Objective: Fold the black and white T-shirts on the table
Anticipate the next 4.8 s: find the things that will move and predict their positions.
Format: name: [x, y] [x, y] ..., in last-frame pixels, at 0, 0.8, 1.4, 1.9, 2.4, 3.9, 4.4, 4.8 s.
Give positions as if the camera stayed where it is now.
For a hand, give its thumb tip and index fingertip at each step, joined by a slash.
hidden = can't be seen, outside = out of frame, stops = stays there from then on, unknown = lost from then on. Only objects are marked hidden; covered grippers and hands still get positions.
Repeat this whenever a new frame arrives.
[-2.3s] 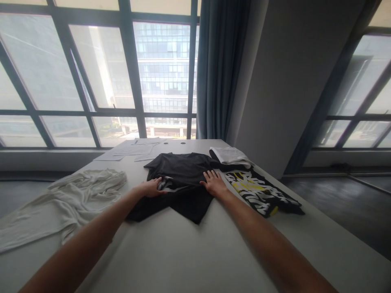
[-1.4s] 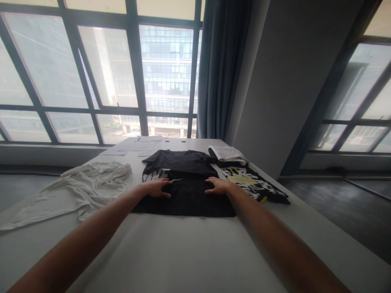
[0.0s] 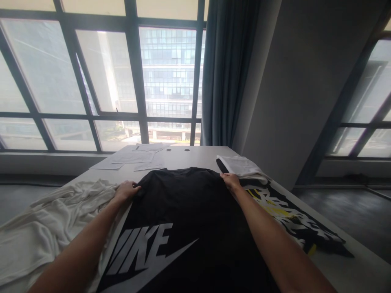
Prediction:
black Nike T-shirt: [183, 224] [174, 223] [173, 223] [176, 222] [174, 221] [180, 211] [184, 207] [186, 206]
left hand: [139, 186]/[137, 186] [136, 180]/[136, 177] [138, 182]/[138, 179] [138, 182]/[139, 180] [139, 182]/[139, 180] [162, 202]/[164, 190] [161, 197]/[161, 187] [160, 197]/[159, 189]
right hand: [219, 174]/[221, 174] [183, 170]/[185, 162] [183, 192]/[183, 182] unknown

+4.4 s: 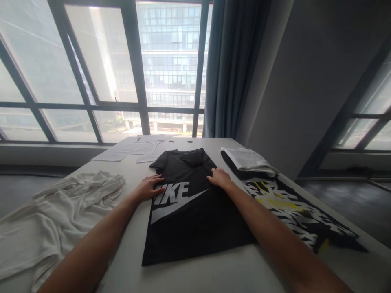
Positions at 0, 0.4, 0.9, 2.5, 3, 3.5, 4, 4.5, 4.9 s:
black Nike T-shirt: [189, 199] [192, 199] [191, 200] [180, 212] [183, 210] stops
left hand: [165, 190]/[165, 180] [165, 190]/[164, 182] [164, 189]/[163, 182] [150, 178]/[146, 176] [150, 177]/[149, 174] [150, 177]/[149, 175] [150, 178]/[150, 175] [151, 177]/[149, 175] [148, 174]/[145, 169]
right hand: [207, 177]/[211, 172] [225, 195]/[224, 190] [215, 191]/[218, 191] [183, 179]/[187, 171] [211, 152]/[216, 152] [183, 162]/[186, 158] [205, 190]/[207, 185] [200, 187]/[203, 187] [197, 185]/[197, 178]

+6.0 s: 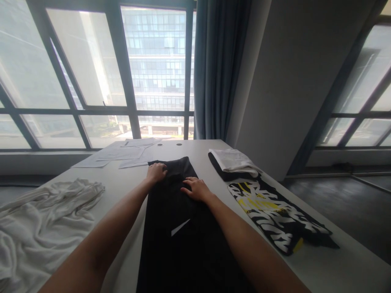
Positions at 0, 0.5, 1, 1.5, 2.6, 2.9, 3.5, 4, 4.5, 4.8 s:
black Nike T-shirt: [177, 220] [177, 215] [177, 214] [183, 204] [180, 207] [181, 211] [181, 211] [182, 211] [181, 217] [180, 214]
left hand: [169, 172]/[168, 168] [172, 172]/[166, 166] [161, 164]/[158, 160] [175, 192]/[175, 184] [171, 250]/[170, 247] [175, 224]/[175, 226] [169, 265]/[174, 247] [158, 288]/[164, 255] [155, 290]/[161, 254] [146, 253]/[160, 245]
right hand: [181, 189]/[182, 182] [181, 190]/[182, 182] [180, 190]/[183, 180] [184, 175]/[187, 172] [198, 242]/[196, 223] [202, 239]/[199, 238] [197, 242]/[193, 231] [223, 229]/[209, 222] [222, 229]/[215, 228] [218, 231]/[214, 223]

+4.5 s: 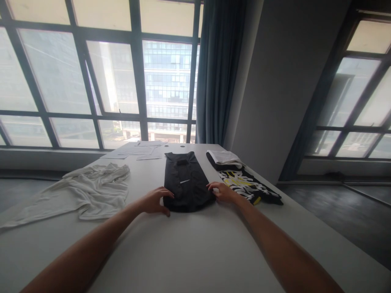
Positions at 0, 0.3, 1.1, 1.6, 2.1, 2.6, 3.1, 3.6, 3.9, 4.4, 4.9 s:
left hand: [171, 212]/[173, 200] [165, 199]/[172, 197] [163, 203]/[176, 198] [170, 187]/[168, 190] [167, 174]/[166, 172] [167, 188]/[162, 179] [164, 169]/[163, 164] [169, 187]/[163, 179] [168, 197]/[166, 188] [167, 203]/[170, 189] [163, 193]/[169, 186]
right hand: [212, 192]/[207, 192] [209, 192]/[207, 189] [211, 195]/[207, 195] [205, 180]/[204, 182] [206, 176]/[206, 170] [203, 187]/[203, 181] [210, 176]/[206, 172] [202, 186]/[202, 180] [202, 184]/[202, 176] [206, 182]/[205, 176] [206, 184]/[202, 180]

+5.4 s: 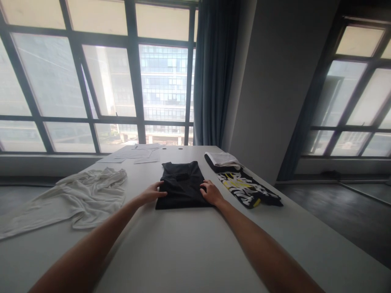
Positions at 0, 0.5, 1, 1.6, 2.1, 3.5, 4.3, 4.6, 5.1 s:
left hand: [165, 193]/[165, 182] [166, 174]/[167, 171] [172, 183]/[174, 178] unknown
right hand: [201, 188]/[199, 186] [201, 188]/[199, 186] [204, 186]/[205, 183] [197, 190]/[199, 184] [196, 192]/[198, 184] [206, 187]/[203, 185] [207, 179]/[208, 183] [205, 192]/[209, 191] [198, 174]/[198, 178]

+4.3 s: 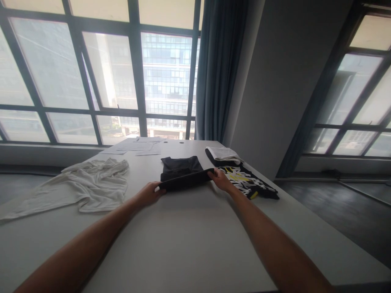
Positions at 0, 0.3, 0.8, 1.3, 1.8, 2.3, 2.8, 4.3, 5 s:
black Nike T-shirt: [184, 175] [183, 179] [179, 183] [179, 184] [178, 184] [178, 183] [179, 185] [181, 185] [228, 164]
left hand: [166, 189]/[166, 191] [163, 179]/[160, 183] [160, 166]/[159, 169] [176, 179]/[174, 175] [172, 180]/[164, 173] [190, 191]/[186, 181] [172, 178]/[168, 172] [159, 172]/[157, 171] [160, 174]/[160, 176]
right hand: [207, 172]/[208, 176] [204, 184]/[208, 184] [198, 167]/[198, 171] [183, 177]/[185, 170] [184, 179]/[191, 173] [183, 179]/[185, 174] [188, 177]/[194, 172] [200, 176]/[197, 168] [241, 158]/[244, 151]

